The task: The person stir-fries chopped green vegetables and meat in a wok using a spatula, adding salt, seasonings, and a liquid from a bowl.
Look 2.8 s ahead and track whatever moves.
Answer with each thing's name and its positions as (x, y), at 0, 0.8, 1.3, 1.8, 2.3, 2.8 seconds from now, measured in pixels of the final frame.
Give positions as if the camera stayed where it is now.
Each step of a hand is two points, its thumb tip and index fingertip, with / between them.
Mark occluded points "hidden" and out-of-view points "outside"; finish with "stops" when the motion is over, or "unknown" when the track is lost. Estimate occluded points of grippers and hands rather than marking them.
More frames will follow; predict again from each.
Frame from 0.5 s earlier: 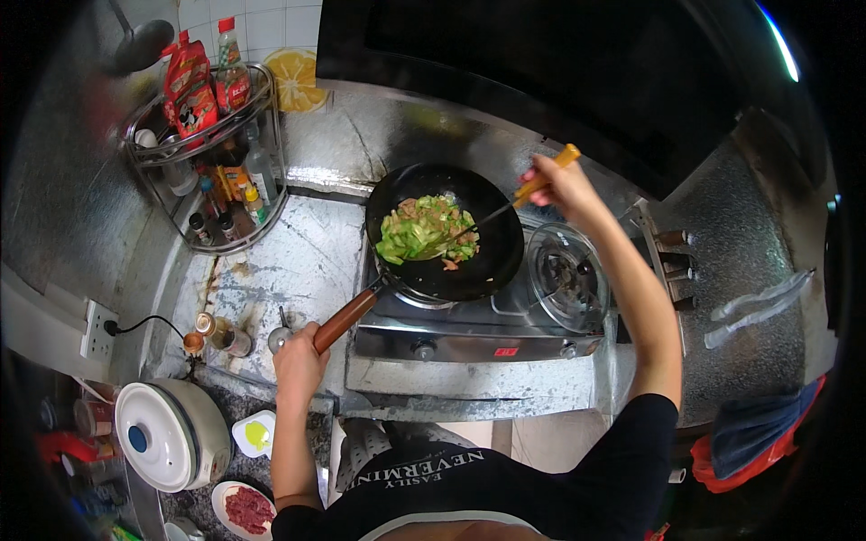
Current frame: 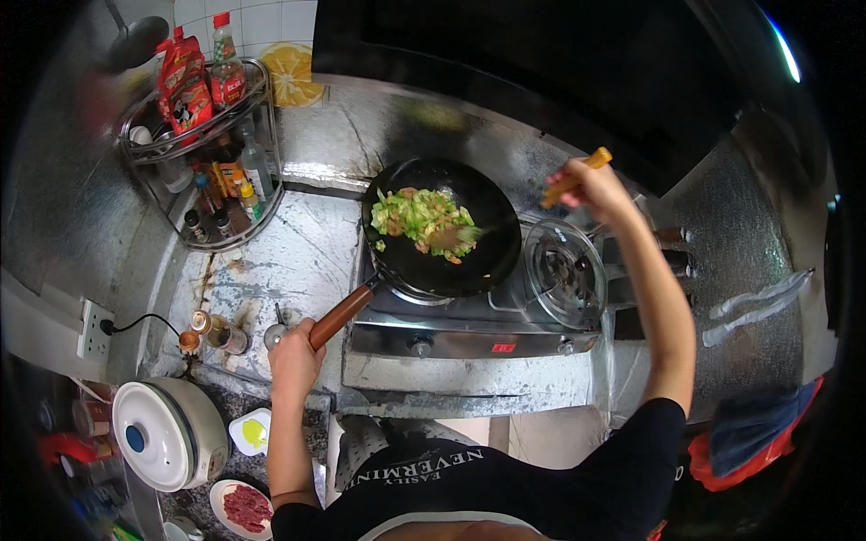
black wok with wooden handle: (441, 227) (442, 229) (440, 229) (442, 229) (441, 230) (475, 243)
metal spatula with yellow handle: (525, 212) (500, 222) (484, 220) (482, 329) (498, 322) (496, 319)
right hand: (562, 166)/(555, 176) (551, 195)/(542, 203) (484, 225)/(482, 226) (515, 380)/(509, 374) (511, 370)/(508, 364) (522, 362)/(522, 342)

